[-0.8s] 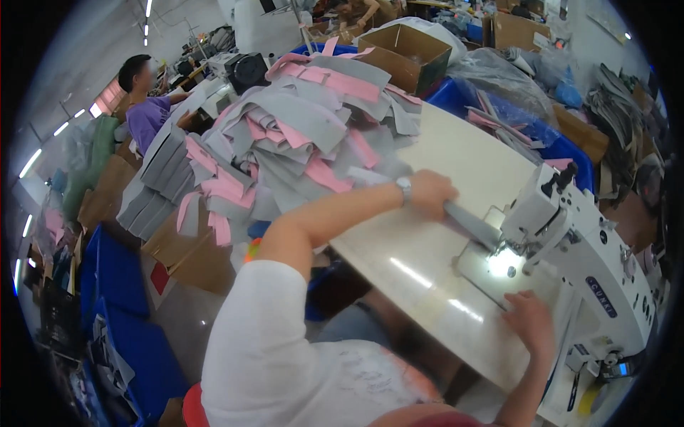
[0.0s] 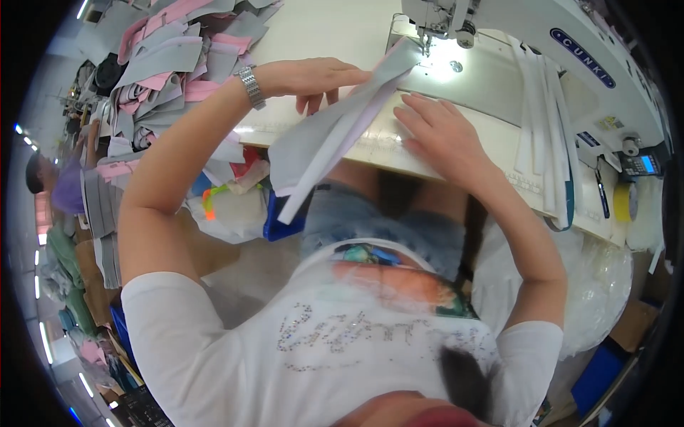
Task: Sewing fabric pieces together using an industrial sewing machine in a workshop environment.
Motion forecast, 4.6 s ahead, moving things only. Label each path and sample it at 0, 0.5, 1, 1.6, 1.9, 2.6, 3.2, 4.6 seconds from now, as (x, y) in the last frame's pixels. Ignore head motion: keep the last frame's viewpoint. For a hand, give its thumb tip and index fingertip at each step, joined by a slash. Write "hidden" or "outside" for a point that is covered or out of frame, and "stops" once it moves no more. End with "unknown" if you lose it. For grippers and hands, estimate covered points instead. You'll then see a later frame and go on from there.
grey and pink layered fabric piece: (340, 126) (344, 129) (348, 118) (349, 118) (350, 127) (384, 141) (389, 140) (373, 165)
left hand: (369, 84)/(365, 80) (394, 84)/(408, 75) (344, 114)/(338, 113) (342, 109)/(328, 118) (398, 80)/(415, 71) (414, 105)/(421, 88) (417, 100)/(424, 87) (358, 208)/(358, 178)
right hand: (412, 140)/(402, 111) (385, 134)/(383, 114) (387, 113)/(380, 98) (393, 101)/(388, 90) (401, 113)/(398, 103) (420, 128)/(426, 120) (425, 120)/(429, 112) (384, 191)/(387, 203)

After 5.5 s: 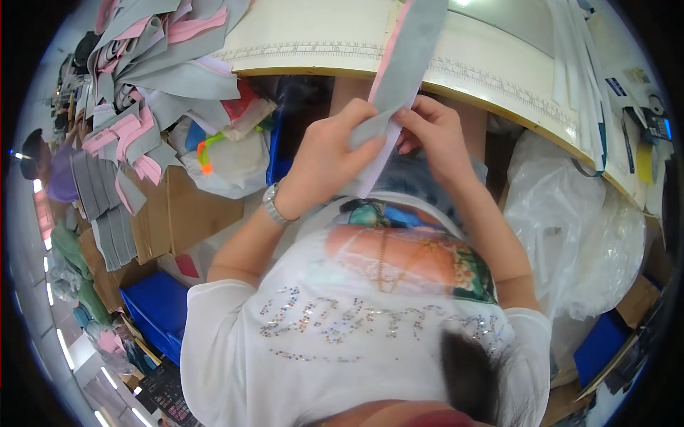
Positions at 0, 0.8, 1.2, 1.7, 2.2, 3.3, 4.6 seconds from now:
grey and pink layered fabric piece: (400, 75) (395, 106) (400, 105) (401, 106) (406, 101) (415, 78) (414, 78)
left hand: (380, 143)/(374, 122) (377, 151)/(382, 109) (380, 165)/(383, 101) (385, 172)/(386, 104) (395, 166)/(399, 111) (418, 15)/(429, 25) (420, 46)/(421, 34)
right hand: (396, 105)/(389, 115) (404, 101)/(396, 112) (399, 108)/(393, 116) (400, 200)/(405, 183) (396, 208)/(390, 200) (383, 218)/(393, 216) (380, 223)/(390, 220)

